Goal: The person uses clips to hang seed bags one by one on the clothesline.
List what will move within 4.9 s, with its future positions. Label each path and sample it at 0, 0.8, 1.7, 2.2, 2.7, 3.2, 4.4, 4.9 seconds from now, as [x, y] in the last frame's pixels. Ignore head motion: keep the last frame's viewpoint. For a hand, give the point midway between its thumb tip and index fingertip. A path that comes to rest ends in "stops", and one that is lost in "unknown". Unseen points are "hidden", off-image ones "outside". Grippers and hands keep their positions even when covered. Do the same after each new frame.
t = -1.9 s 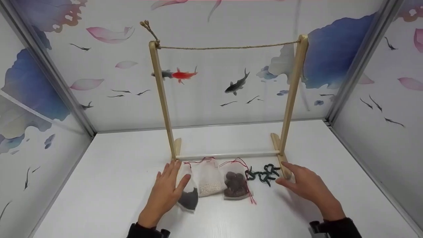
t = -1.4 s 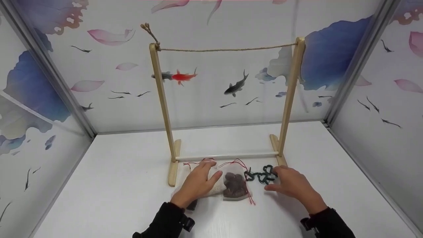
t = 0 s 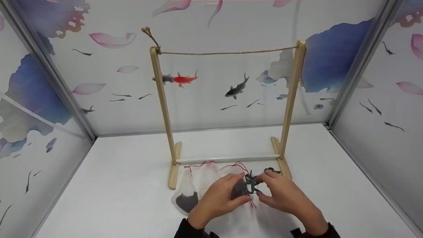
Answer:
dark green plastic clip: [251, 185] [244, 192] [247, 183] [247, 181] [246, 179] [247, 178] [266, 164] [269, 160]
left hand: [251, 184] [250, 192] [253, 187] [253, 185] [252, 182] [251, 181] [233, 175] [234, 181]
right hand: [259, 188] [252, 193] [255, 183] [253, 179] [253, 177] [255, 175] [275, 162] [277, 158]

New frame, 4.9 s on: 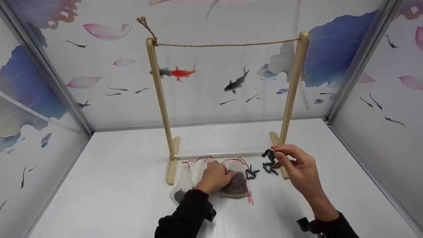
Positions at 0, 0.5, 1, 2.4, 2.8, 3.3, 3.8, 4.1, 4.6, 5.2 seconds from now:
mesh bag of large brown seeds: [236, 182] [237, 179] [242, 175] [253, 87] [255, 80] [256, 80] [257, 78] [260, 80] [258, 84] [260, 88]
dark green plastic clip: [269, 155] [269, 156] [273, 150] [279, 43] [277, 39] [276, 42] [267, 50] [265, 51] [264, 58] [266, 58]
left hand: [233, 176] [236, 171] [243, 165] [251, 77] [252, 69] [251, 68] [253, 67] [254, 68] [254, 75] [255, 83]
right hand: [277, 154] [276, 154] [280, 146] [286, 36] [286, 29] [284, 30] [275, 39] [272, 41] [270, 45] [270, 55]

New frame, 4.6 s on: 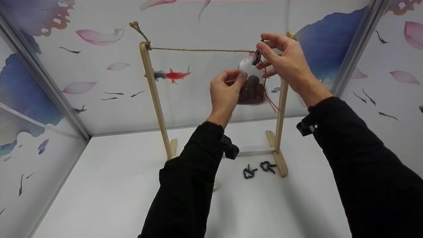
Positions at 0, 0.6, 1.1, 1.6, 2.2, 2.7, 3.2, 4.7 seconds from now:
dark green plastic clip: [268, 167] [268, 167] [268, 167] [268, 167] [268, 167] [266, 167] [265, 169] [235, 177]
left hand: [248, 75] [249, 82] [240, 91] [238, 122] [235, 158] [237, 170] [238, 174] [241, 178]
right hand: [262, 45] [262, 55] [275, 68] [278, 112] [267, 158] [272, 171] [272, 172] [245, 179]

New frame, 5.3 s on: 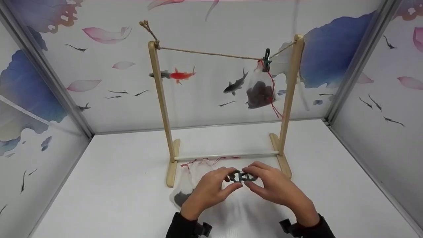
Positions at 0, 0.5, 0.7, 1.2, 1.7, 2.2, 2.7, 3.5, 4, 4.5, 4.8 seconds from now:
dark green plastic clip: [240, 177] [242, 171] [241, 172] [245, 174] [245, 174] [246, 172] [244, 170] [244, 169] [251, 161] stops
left hand: [243, 178] [243, 173] [244, 174] [248, 177] [248, 177] [250, 176] [250, 174] [247, 171] [221, 159] [207, 171] [207, 173]
right hand: [246, 177] [247, 172] [249, 174] [251, 177] [252, 178] [251, 171] [250, 171] [251, 167] [255, 164] stops

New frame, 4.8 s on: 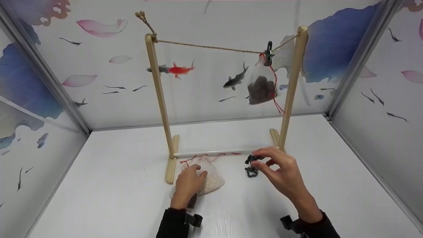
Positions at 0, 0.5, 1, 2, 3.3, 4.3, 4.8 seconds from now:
mesh bag of pale grains: [211, 178] [211, 178] [210, 178] [212, 180] [214, 163] [224, 118] [228, 91]
dark green plastic clip: [252, 159] [252, 160] [252, 160] [253, 161] [255, 157] [252, 94] [245, 55]
left hand: [207, 170] [206, 173] [202, 172] [208, 169] [210, 153] [221, 99] [224, 71]
right hand: [256, 160] [256, 161] [256, 161] [259, 158] [260, 157] [255, 91] [248, 43]

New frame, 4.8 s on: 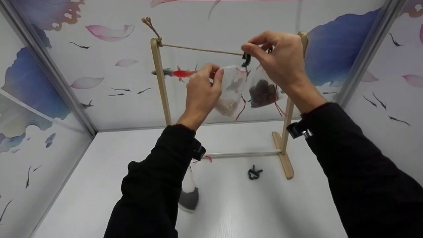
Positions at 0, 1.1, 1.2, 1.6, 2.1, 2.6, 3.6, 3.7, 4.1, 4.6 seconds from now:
dark green plastic clip: [247, 59] [240, 63] stops
left hand: [226, 74] [227, 65] [227, 65] [228, 64] [226, 70] [225, 75] [222, 84] [222, 87] [224, 100] [222, 118]
right hand: [249, 47] [243, 52] [242, 53] [239, 58] [240, 57] [247, 56] [257, 77] [259, 83] [262, 110] [260, 137]

